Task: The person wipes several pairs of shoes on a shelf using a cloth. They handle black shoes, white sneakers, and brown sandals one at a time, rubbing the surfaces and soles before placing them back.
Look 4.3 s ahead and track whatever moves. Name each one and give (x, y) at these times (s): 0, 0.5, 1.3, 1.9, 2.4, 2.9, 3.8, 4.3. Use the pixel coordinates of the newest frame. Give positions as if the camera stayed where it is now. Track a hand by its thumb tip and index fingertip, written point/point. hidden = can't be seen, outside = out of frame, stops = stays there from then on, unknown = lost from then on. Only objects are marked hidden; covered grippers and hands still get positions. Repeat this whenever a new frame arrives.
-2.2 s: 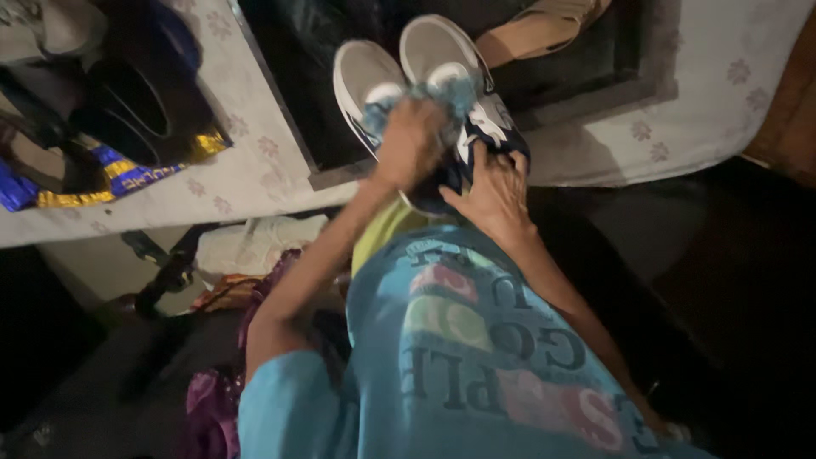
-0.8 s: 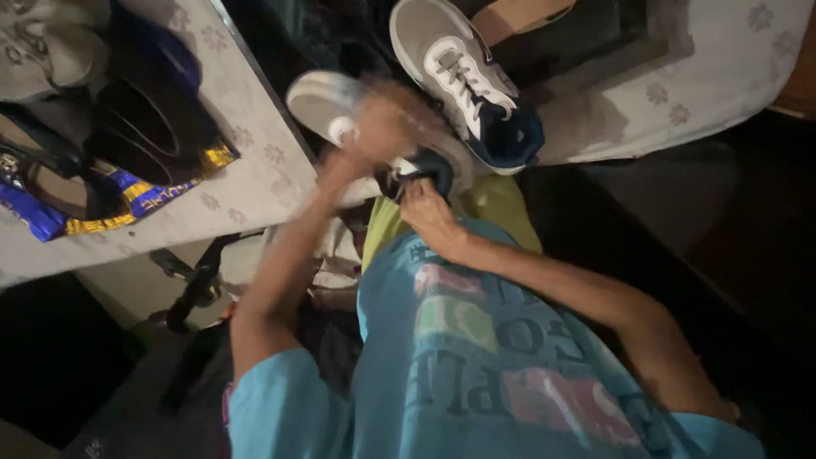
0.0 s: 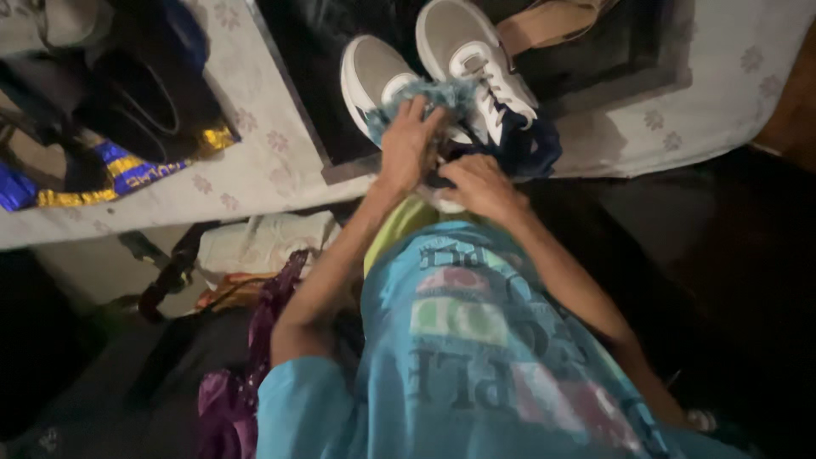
grey, white and navy sneaker: (398, 112) (408, 122) (415, 132) (414, 116) (414, 135) (430, 141) (410, 128) (396, 127)
grey, white and navy sneaker: (487, 87) (487, 87) (487, 87) (492, 87) (479, 78) (486, 82) (477, 74) (451, 68)
blue patterned cloth: (423, 102) (389, 89) (377, 99) (421, 102) (441, 132) (420, 83) (461, 49) (527, 84)
left hand: (413, 120)/(422, 94) (399, 115)/(384, 83) (397, 122)/(382, 94) (432, 137)/(417, 104) (456, 163)/(459, 133) (413, 93)/(411, 67) (416, 14)/outside (495, 57)/(503, 15)
right hand: (436, 193)/(447, 180) (437, 188)/(456, 173) (447, 187)/(455, 153) (476, 169)/(514, 126) (486, 155)/(504, 100) (480, 158)/(495, 103) (475, 154)/(487, 100) (467, 144)/(467, 130)

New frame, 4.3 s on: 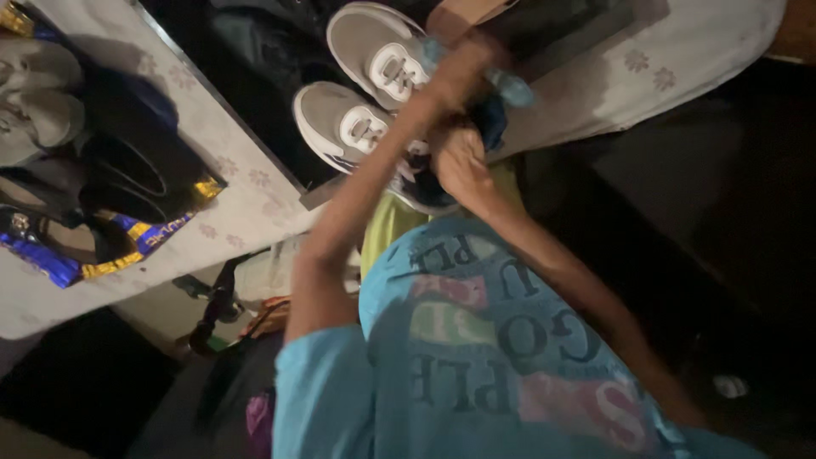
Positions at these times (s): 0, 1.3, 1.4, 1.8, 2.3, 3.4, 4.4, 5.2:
grey, white and navy sneaker: (367, 143) (388, 154) (384, 140) (387, 150) (386, 148) (384, 145) stops
grey, white and navy sneaker: (411, 74) (425, 74) (421, 68) (427, 78) (425, 75) (432, 66) (428, 61) (544, 55)
blue patterned cloth: (485, 77) (335, 15) (472, 54) (439, 53) (370, 103) (342, 123) (414, 170) (525, 60)
left hand: (448, 56)/(445, 14) (411, 11)/outside (421, 33)/(414, 3) (383, 25)/outside (396, 145)/(384, 110) (374, 142)/(341, 134) (420, 178)/(393, 166) (552, 66)/(557, 26)
right hand: (440, 146)/(437, 132) (447, 145)/(443, 110) (442, 143)/(441, 113) (448, 147)/(443, 94) (447, 141)/(446, 84) (438, 133)/(456, 90) (445, 136)/(451, 82) (650, 47)/(630, 65)

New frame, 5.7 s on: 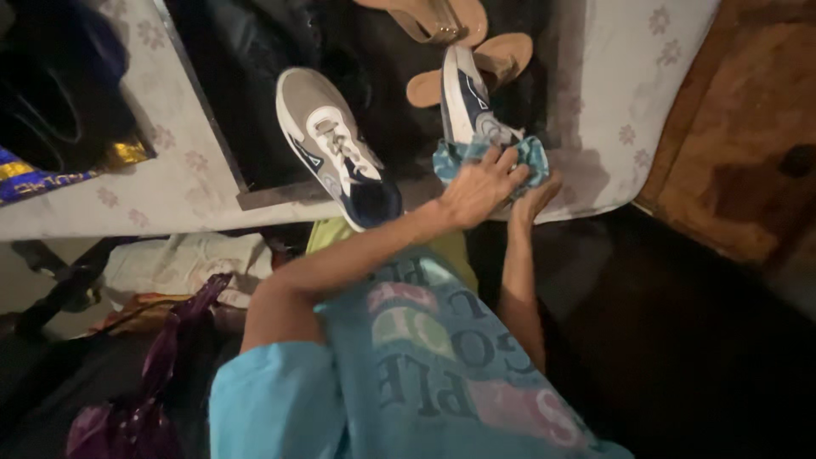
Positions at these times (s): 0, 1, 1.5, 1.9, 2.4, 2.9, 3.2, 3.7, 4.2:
grey, white and navy sneaker: (338, 148) (338, 148) (338, 148) (338, 148) (338, 148) (338, 148) (349, 146) (348, 136) (347, 110)
grey, white and navy sneaker: (482, 121) (471, 145) (462, 133) (458, 136) (435, 141) (424, 150) (427, 126) (418, 112) (407, 94)
blue patterned cloth: (491, 159) (414, 62) (482, 158) (483, 135) (365, 78) (448, 127) (343, 110) (358, 103) (328, 85)
left hand: (500, 175)/(517, 154) (479, 110)/(479, 88) (473, 120)/(474, 108) (450, 80)/(446, 73) (451, 115)/(447, 106) (437, 126)/(440, 120) (367, 136)/(356, 110) (346, 134)/(335, 108) (339, 128)/(327, 103)
right hand: (548, 160)/(533, 171) (542, 161)/(531, 170) (547, 157)/(530, 171) (534, 147)/(517, 169) (477, 151)/(479, 165) (437, 169)/(450, 182) (400, 175)/(422, 167) (416, 172)/(406, 161) (383, 175)/(399, 139)

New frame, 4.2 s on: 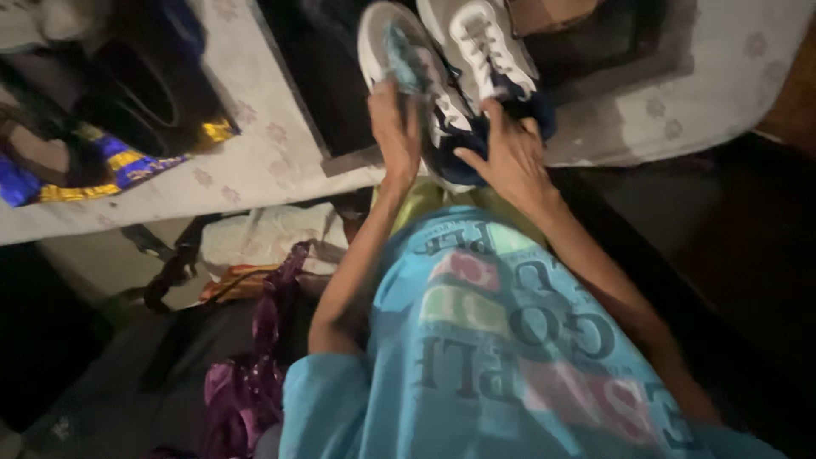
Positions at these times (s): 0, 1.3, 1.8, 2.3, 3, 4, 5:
grey, white and navy sneaker: (427, 96) (438, 113) (464, 116) (437, 122) (433, 113) (406, 132) (399, 136)
blue patterned cloth: (403, 61) (508, 73) (462, 35) outside (401, 18) (380, 35) (446, 124)
left hand: (419, 106)/(404, 82) (505, 25)/(517, 12) unknown
right hand: (468, 152)/(485, 111) (483, 141)/(475, 122) (470, 138)/(464, 117) (472, 141)/(465, 128) (484, 125)/(479, 98) (485, 130)/(486, 96) (489, 121)/(488, 84)

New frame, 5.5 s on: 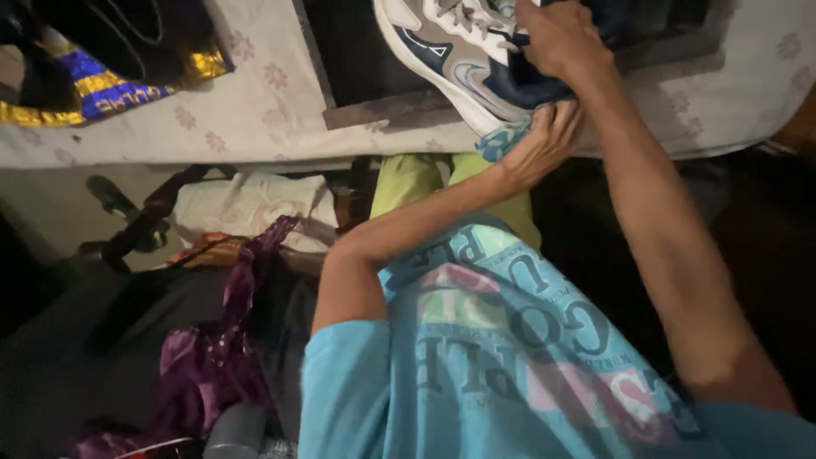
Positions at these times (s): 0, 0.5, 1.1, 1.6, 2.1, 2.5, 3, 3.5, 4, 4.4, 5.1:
grey, white and navy sneaker: (465, 54) (468, 59) (464, 45) (459, 22) (461, 12) (454, 10) (427, 41) (480, 51) (469, 44) (475, 43) (421, 70)
grey, white and navy sneaker: (561, 13) (542, 9) (537, 6) outside outside outside outside stops
blue patterned cloth: (506, 140) (520, 132) (469, 141) (476, 91) (458, 14) (436, 4) (504, 66) outside (372, 2) outside outside
left hand: (552, 146)/(564, 115) (555, 139)/(573, 118) (507, 163)/(526, 143) (482, 121)/(493, 97) (457, 55)/(453, 22) (413, 11)/outside (492, 81)/(485, 52) (468, 20)/outside outside outside (418, 21)/(413, 10)
right hand: (523, 50)/(520, 14) (524, 49)/(520, 20) (516, 55)/(510, 17) (517, 50)/(512, 14) (518, 39)/(514, 4) (519, 44)/outside (530, 60)/(534, 92) (581, 52)/(561, 92) (557, 63)/(540, 97) (457, 148)/(479, 133) (402, 148)/(401, 132)

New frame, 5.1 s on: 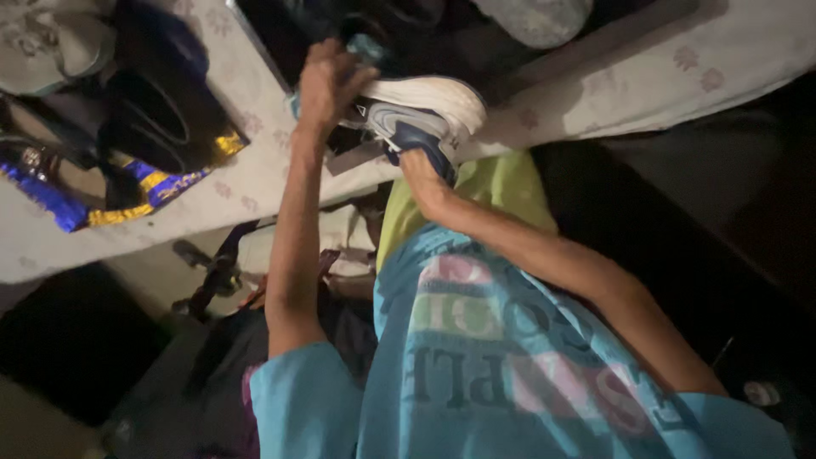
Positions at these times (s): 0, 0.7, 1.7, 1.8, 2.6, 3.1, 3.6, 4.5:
grey, white and navy sneaker: (408, 112) (407, 125) (340, 108) (339, 121) (325, 151) stops
grey, white and navy sneaker: (535, 18) (535, 18) outside outside (548, 27) (536, 24) (527, 93) (561, 73)
blue patterned cloth: (351, 57) (418, 100) (409, 69) (406, 75) (584, 44) (578, 41) outside (554, 38)
left hand: (386, 80)/(381, 70) (446, 100)/(436, 91) (440, 69)/(414, 55) (436, 70)/(411, 61) (613, 71)/(623, 48) (571, 64)/(581, 30) outside (590, 19)/(581, 18)
right hand: (415, 180)/(411, 164) (431, 180)/(427, 170) outside (534, 12)/outside (665, 44)/(647, 91) (652, 43)/(634, 84) (619, 96)/(617, 135) (671, 72)/(654, 117)

